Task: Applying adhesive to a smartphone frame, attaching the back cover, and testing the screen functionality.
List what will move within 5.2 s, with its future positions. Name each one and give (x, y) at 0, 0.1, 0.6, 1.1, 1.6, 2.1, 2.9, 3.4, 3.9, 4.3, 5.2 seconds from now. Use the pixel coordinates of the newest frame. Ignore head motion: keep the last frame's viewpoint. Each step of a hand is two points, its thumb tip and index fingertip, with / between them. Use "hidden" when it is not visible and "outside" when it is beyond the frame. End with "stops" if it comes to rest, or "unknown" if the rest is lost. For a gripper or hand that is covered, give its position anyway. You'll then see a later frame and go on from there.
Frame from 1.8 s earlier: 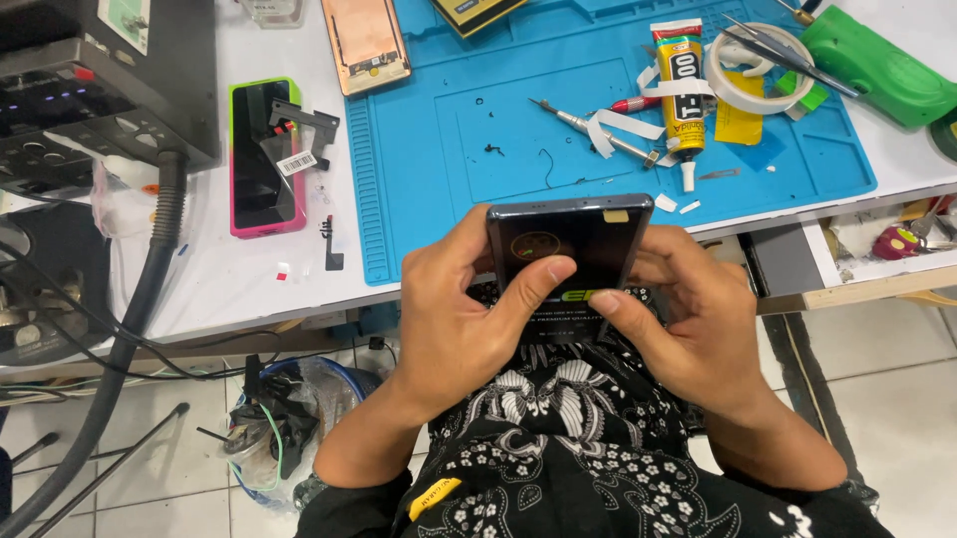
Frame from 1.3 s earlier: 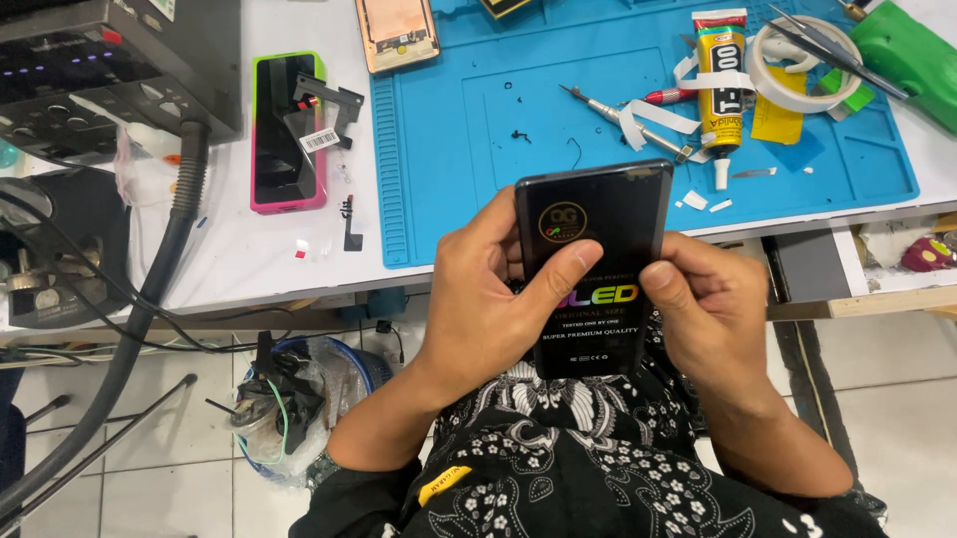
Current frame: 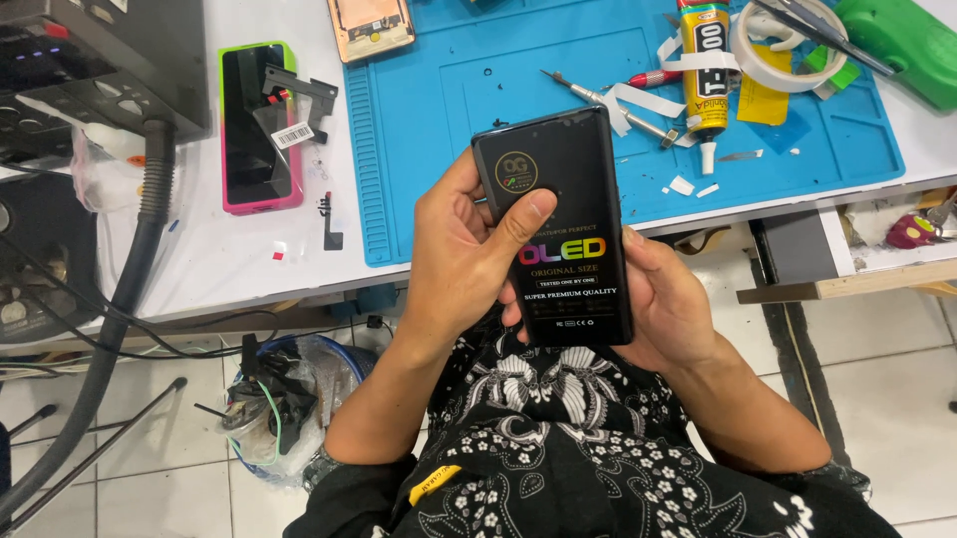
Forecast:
black smartphone with OLED screen film: (559, 227) (558, 226) (556, 228) (556, 228) (555, 230) (554, 230) (549, 226) (577, 276) (584, 304) (578, 310) (571, 305)
left hand: (549, 194)/(539, 167) (551, 193)/(538, 167) (547, 194)/(539, 169) (545, 194)/(536, 166) (546, 196)/(537, 168) (545, 197)/(535, 169) (540, 192)/(529, 163) (580, 253)/(543, 256) (586, 282)/(581, 240) (589, 299)/(544, 295) (583, 287)/(559, 280)
right hand: (620, 230)/(520, 254) (622, 229)/(518, 258) (624, 232)/(517, 258) (619, 233)/(516, 259) (620, 232)/(516, 260) (617, 234)/(515, 255) (649, 209)/(529, 225) (596, 275)/(591, 210) (680, 237)/(643, 201) (671, 263)/(644, 240) (657, 260)/(628, 244)

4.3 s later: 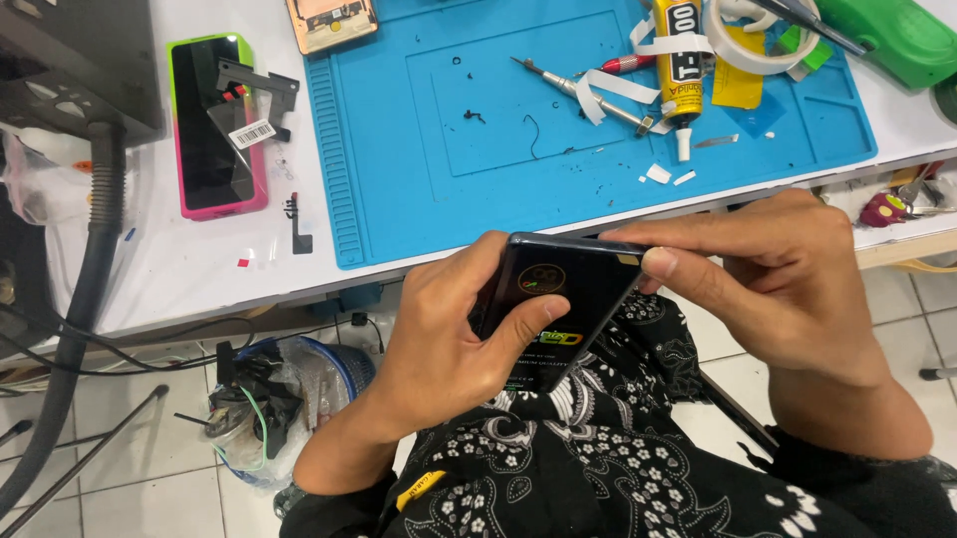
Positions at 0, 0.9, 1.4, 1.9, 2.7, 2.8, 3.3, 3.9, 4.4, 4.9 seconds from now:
black smartphone with OLED screen film: (555, 309) (548, 302) (537, 305) (531, 305) (527, 302) (529, 302) (516, 306) (523, 308) (529, 312) (512, 303)
left hand: (565, 298)/(519, 294) (559, 284)/(536, 276) (550, 289)/(518, 287) (543, 287)/(506, 291) (530, 282)/(514, 272) (532, 278)/(525, 258) (519, 282)/(514, 261) (525, 281)/(530, 248) (535, 284)/(525, 274) (514, 272)/(513, 241)
right hand: (648, 256)/(621, 233) (635, 253)/(605, 237) (614, 247)/(600, 245) (602, 242)/(604, 258) (608, 250)/(582, 236) (609, 239)/(583, 234) (576, 203)/(618, 283) (598, 232)/(587, 224) (605, 198)/(601, 232) (590, 233)/(576, 205)

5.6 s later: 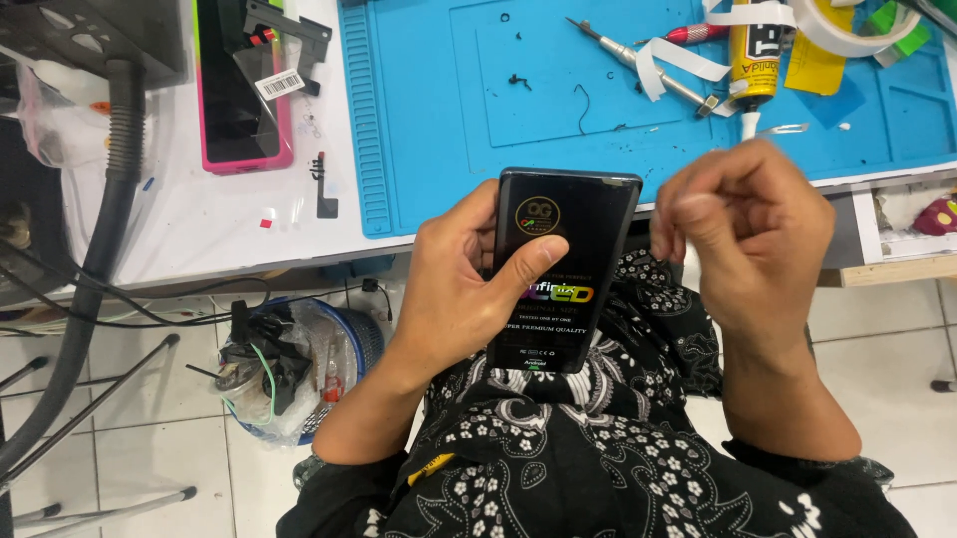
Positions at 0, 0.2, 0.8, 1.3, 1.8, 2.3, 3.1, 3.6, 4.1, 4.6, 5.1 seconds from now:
black smartphone with OLED screen film: (556, 269) (565, 258) (529, 220) (540, 208) (543, 210) (565, 238) (538, 222) (527, 218) (533, 220) (551, 237) (557, 237)
left hand: (562, 240)/(554, 212) (574, 233)/(561, 199) (502, 187)/(491, 139) (567, 251)/(507, 162) (562, 249)/(517, 154) (591, 274)/(548, 193) (562, 256)/(519, 186) (550, 252)/(503, 180) (560, 259)/(515, 187) (578, 276)/(536, 196) (582, 272)/(545, 186)
right hand: (681, 191)/(689, 209) (637, 237)/(659, 134) (612, 294)/(600, 251) (600, 285)/(604, 258) (640, 276)/(629, 253) (642, 238)/(650, 266) (612, 234)/(591, 215) (608, 260)/(579, 212) (606, 233)/(582, 230) (605, 209)/(628, 250) (620, 188)/(653, 242)

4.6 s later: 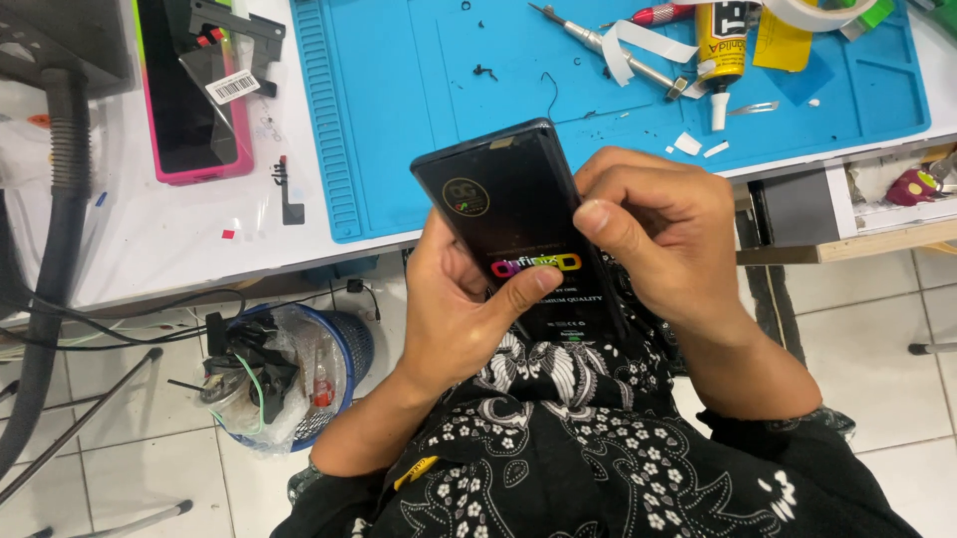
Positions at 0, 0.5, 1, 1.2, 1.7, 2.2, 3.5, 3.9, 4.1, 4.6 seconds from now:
black smartphone with OLED screen film: (523, 235) (530, 234) (534, 237) (491, 212) (469, 204) (469, 205) (442, 227) (448, 224) (457, 223) (450, 203)
left hand: (553, 274)/(507, 192) (556, 269)/(516, 181) (559, 273)/(518, 191) (517, 240)/(468, 171) (507, 234)/(449, 163) (503, 238)/(444, 164) (504, 263)/(373, 172) (511, 263)/(387, 170) (527, 266)/(408, 170) (514, 250)/(404, 156)
right hand: (575, 204)/(603, 244) (589, 181)/(627, 234) (588, 184)/(623, 238) (581, 260)/(549, 198) (584, 268)/(551, 199) (619, 198)/(602, 198) (595, 287)/(578, 248) (596, 274)/(577, 266) (594, 266)/(597, 280) (597, 276)/(573, 245)

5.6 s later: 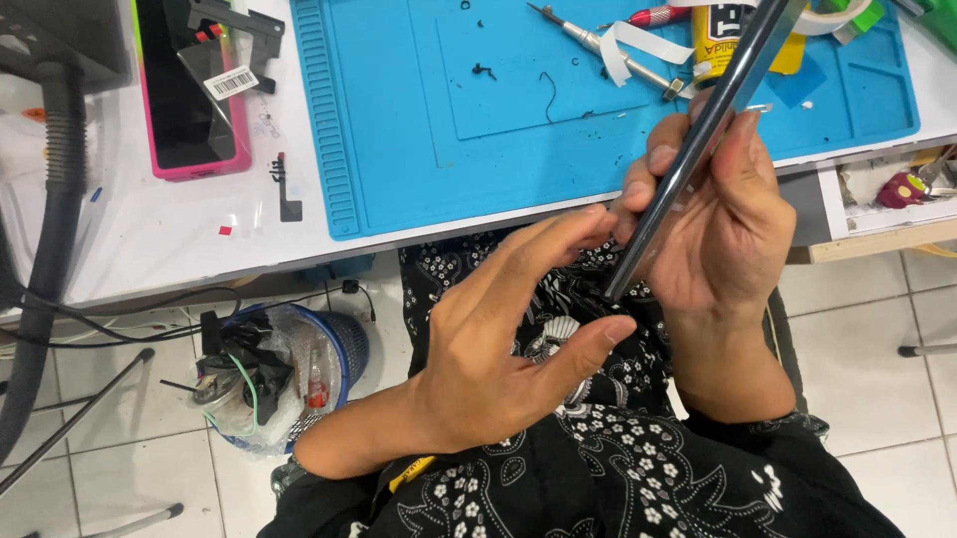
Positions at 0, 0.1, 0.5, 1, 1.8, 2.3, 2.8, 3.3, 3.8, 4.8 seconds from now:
black smartphone with OLED screen film: (703, 142) (711, 140) (728, 148) (767, 187) (762, 191) (768, 193) (758, 180) (710, 186) (677, 227) (496, 254)
left hand: (626, 321)/(592, 217) (640, 315)/(606, 230) (672, 309)/(634, 222) (651, 306)/(648, 247) (614, 315)/(654, 238) (618, 311)/(648, 262) (608, 295)/(625, 294) (602, 270)/(560, 300) (645, 256)/(643, 181) (396, 246)/(402, 209)
right hand: (746, 125)/(693, 102) (750, 125)/(711, 118) (757, 139)/(722, 128) (774, 208)/(754, 168) (772, 214)/(778, 148) (746, 227)/(766, 192) (714, 237)/(732, 182) (655, 242)/(679, 176) (627, 291)/(652, 205) (592, 312)/(622, 271)

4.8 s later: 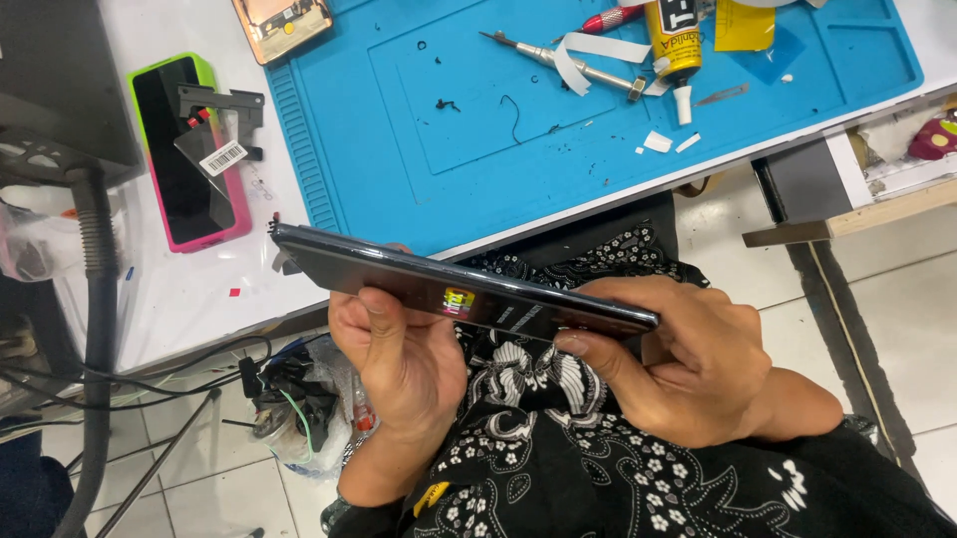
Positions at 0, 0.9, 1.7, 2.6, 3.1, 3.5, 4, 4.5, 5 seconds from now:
black smartphone with OLED screen film: (464, 291) (506, 329) (524, 332) (520, 337) (531, 332) (529, 329) (533, 327) (540, 321) (544, 323)
left hand: (369, 297)/(376, 258) (538, 338)/(520, 294) (508, 319)/(485, 280) (502, 328)/(500, 301) (524, 344)/(522, 318) (537, 343)/(526, 310) (549, 342)/(537, 309) (555, 331)/(548, 307) (560, 334)/(554, 310)
right hand: (563, 337)/(588, 292) (596, 351)/(589, 291) (630, 322)/(606, 279) (619, 326)/(589, 290) (597, 334)/(599, 294) (586, 337)/(585, 298) (587, 316)/(588, 314) (564, 316)/(577, 319) (577, 321)/(573, 318)

